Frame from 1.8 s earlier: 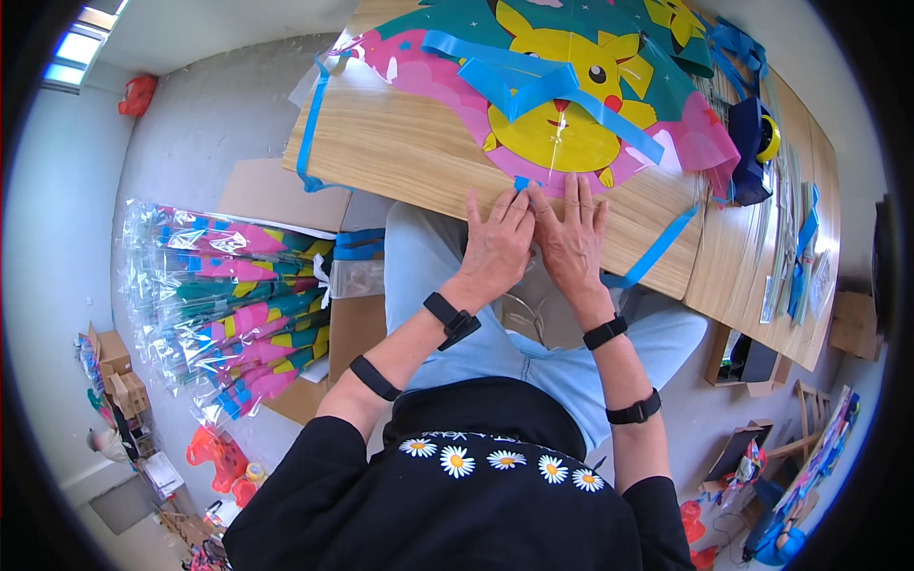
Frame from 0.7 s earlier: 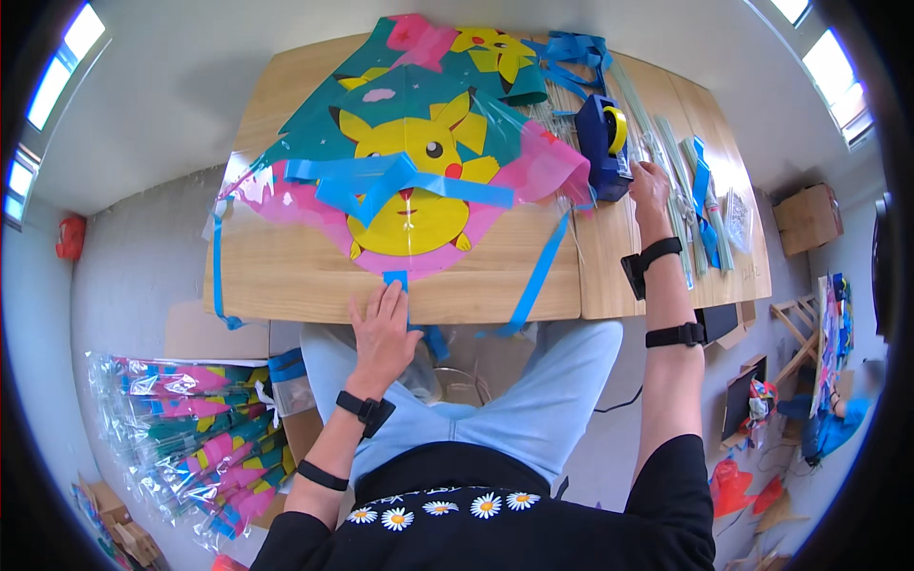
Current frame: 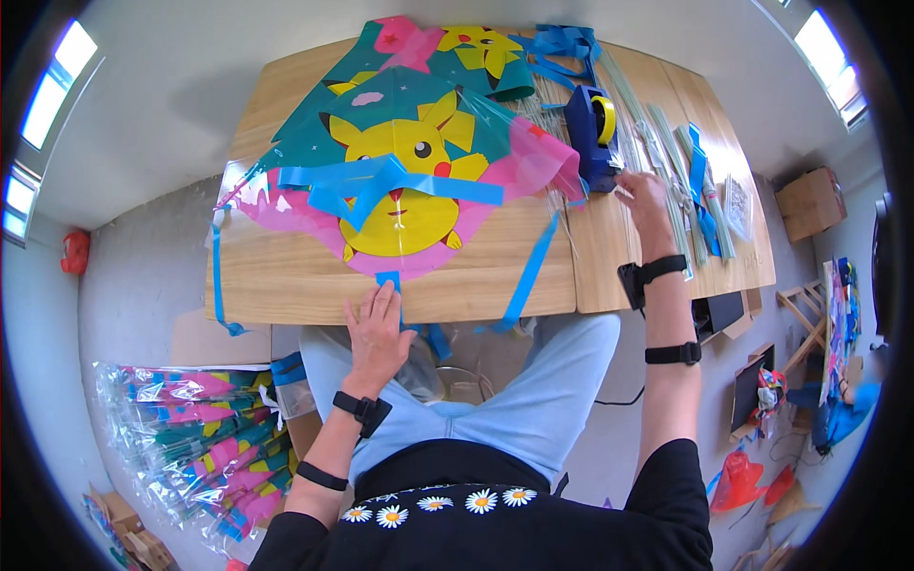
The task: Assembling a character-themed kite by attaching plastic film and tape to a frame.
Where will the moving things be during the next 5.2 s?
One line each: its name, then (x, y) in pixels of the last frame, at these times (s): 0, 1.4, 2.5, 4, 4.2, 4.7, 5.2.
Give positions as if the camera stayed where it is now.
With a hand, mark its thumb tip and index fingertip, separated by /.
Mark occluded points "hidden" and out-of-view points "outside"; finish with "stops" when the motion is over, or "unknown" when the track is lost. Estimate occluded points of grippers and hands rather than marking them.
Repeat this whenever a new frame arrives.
right hand: (624, 167)/(623, 172) (492, 203)/(496, 208) (398, 262)/(398, 255) (394, 262)/(405, 248) (395, 262)/(407, 251) (637, 155)/(638, 160) (620, 161)/(619, 162)

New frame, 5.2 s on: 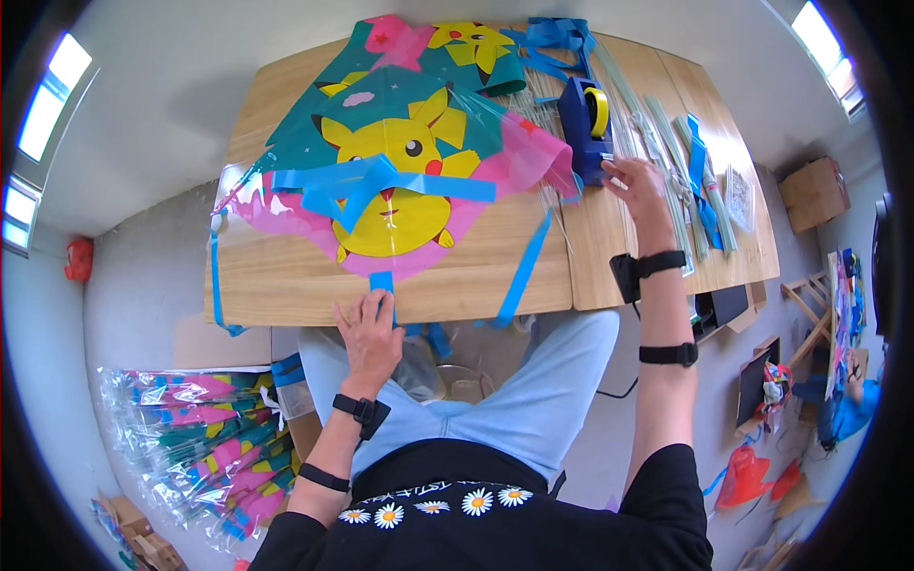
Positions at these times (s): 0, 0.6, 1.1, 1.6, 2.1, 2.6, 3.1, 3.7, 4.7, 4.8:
right hand: (616, 153)/(615, 154) (606, 184)/(604, 188) (622, 190)/(627, 193) (409, 242)/(413, 241) (401, 265)/(404, 259) (400, 262)/(403, 259) (400, 261)/(403, 255) (396, 237)/(405, 225) (412, 249)/(425, 246) (409, 259)/(420, 253)

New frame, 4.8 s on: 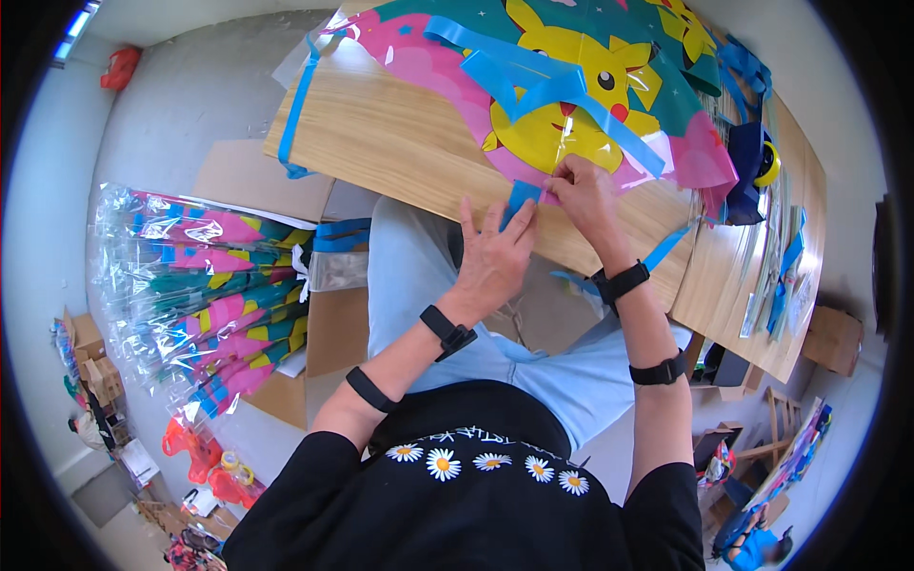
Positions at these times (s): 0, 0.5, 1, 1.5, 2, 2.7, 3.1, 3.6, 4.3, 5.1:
blue plastic ribbon: (537, 80) (537, 80) (537, 80) (537, 80) (528, 77) (549, 202) (533, 265) (529, 283) (561, 207) (557, 209)
blue plastic ribbon: (521, 200) (523, 206) (516, 219) (514, 222) (527, 205) stops
left hand: (522, 255)/(534, 214) (520, 240)/(517, 204) (491, 250)/(479, 235) (503, 253)/(500, 241) (473, 250)/(466, 232) (527, 205)/(541, 202) (551, 208)/(558, 201) (557, 219)/(564, 226) (549, 262)/(566, 236) (546, 258)/(562, 227)
right hand: (547, 182)/(561, 183) (543, 188)/(557, 182) (542, 187)/(556, 180) (541, 186)/(553, 181) (552, 105)/(539, 85) (552, 319)/(558, 317) (552, 312)/(552, 295) (526, 340)/(532, 328) (538, 262)/(533, 257) (535, 268)/(529, 262)

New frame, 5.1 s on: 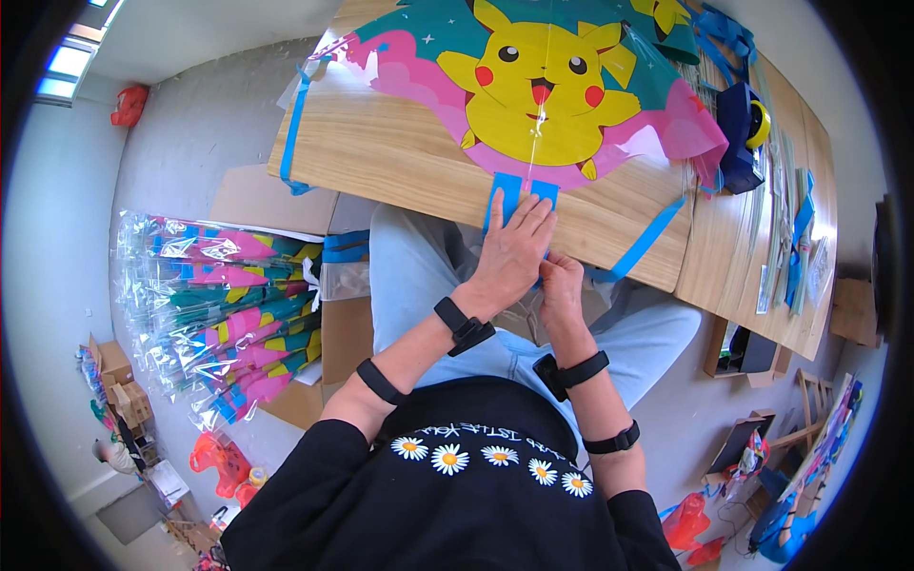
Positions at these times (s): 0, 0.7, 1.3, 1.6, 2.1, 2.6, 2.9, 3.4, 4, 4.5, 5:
right hand: (531, 260)/(524, 254) (531, 263)/(524, 256) (536, 269)/(534, 264) (699, 208)/(707, 205) (750, 159)/(748, 165) (744, 197)/(735, 197) (741, 203)/(728, 201) (724, 214)/(725, 215) (561, 165)/(563, 169) (550, 170)/(552, 173) (550, 173)/(552, 174)

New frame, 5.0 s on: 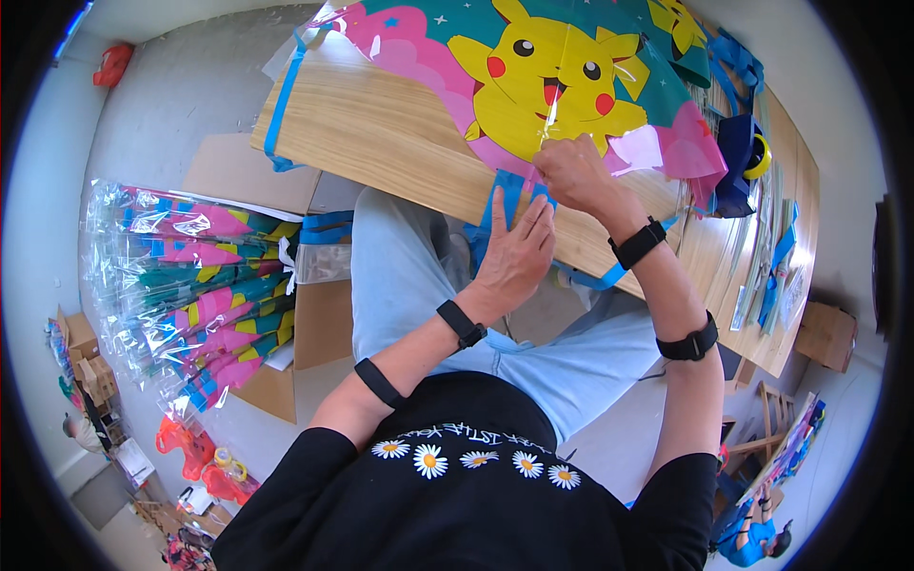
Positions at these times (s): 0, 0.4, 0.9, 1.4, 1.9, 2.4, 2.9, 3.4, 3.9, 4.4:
left hand: (540, 251)/(548, 225) (539, 252)/(549, 223) (543, 263)/(550, 224) (542, 264)/(549, 224) (540, 259)/(547, 222) (533, 265)/(546, 225) (533, 264)/(545, 226) (534, 261)/(547, 225) (520, 266)/(537, 229) (518, 265)/(536, 227)
right hand: (549, 174)/(551, 175) (550, 172)/(549, 174) (555, 166)/(558, 165) (542, 178)/(556, 169) (537, 179)/(555, 175) (541, 190)/(551, 179) (544, 191)/(551, 180) (647, 165)/(649, 163) (746, 182)/(743, 188) (730, 217)/(725, 211)

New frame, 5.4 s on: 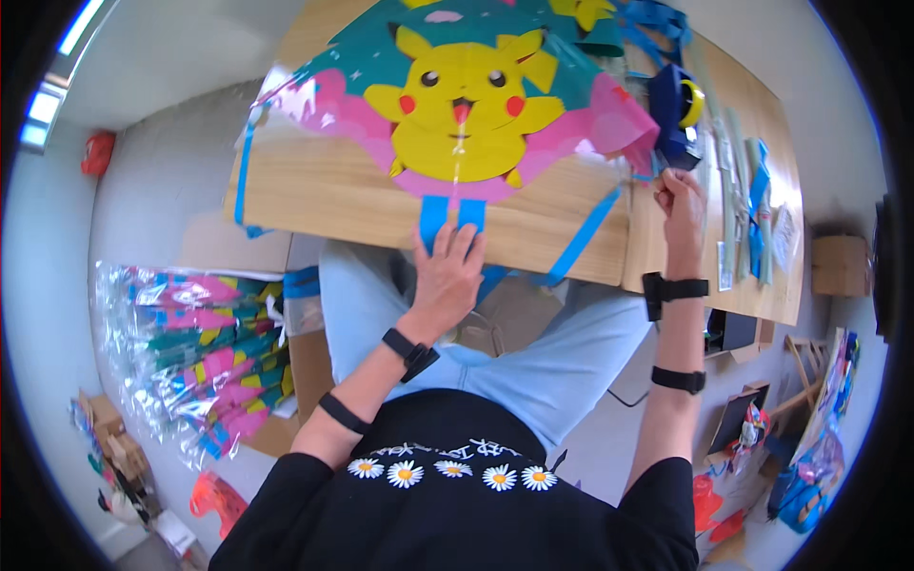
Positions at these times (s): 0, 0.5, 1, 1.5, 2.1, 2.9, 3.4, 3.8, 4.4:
right hand: (665, 170)/(662, 178) (497, 191)/(500, 187) (491, 190)/(490, 190) (487, 191)/(488, 191) (488, 191)/(486, 191) (496, 156)/(498, 146) (482, 199)/(500, 196) (476, 189)/(495, 187) (485, 206)/(503, 203)

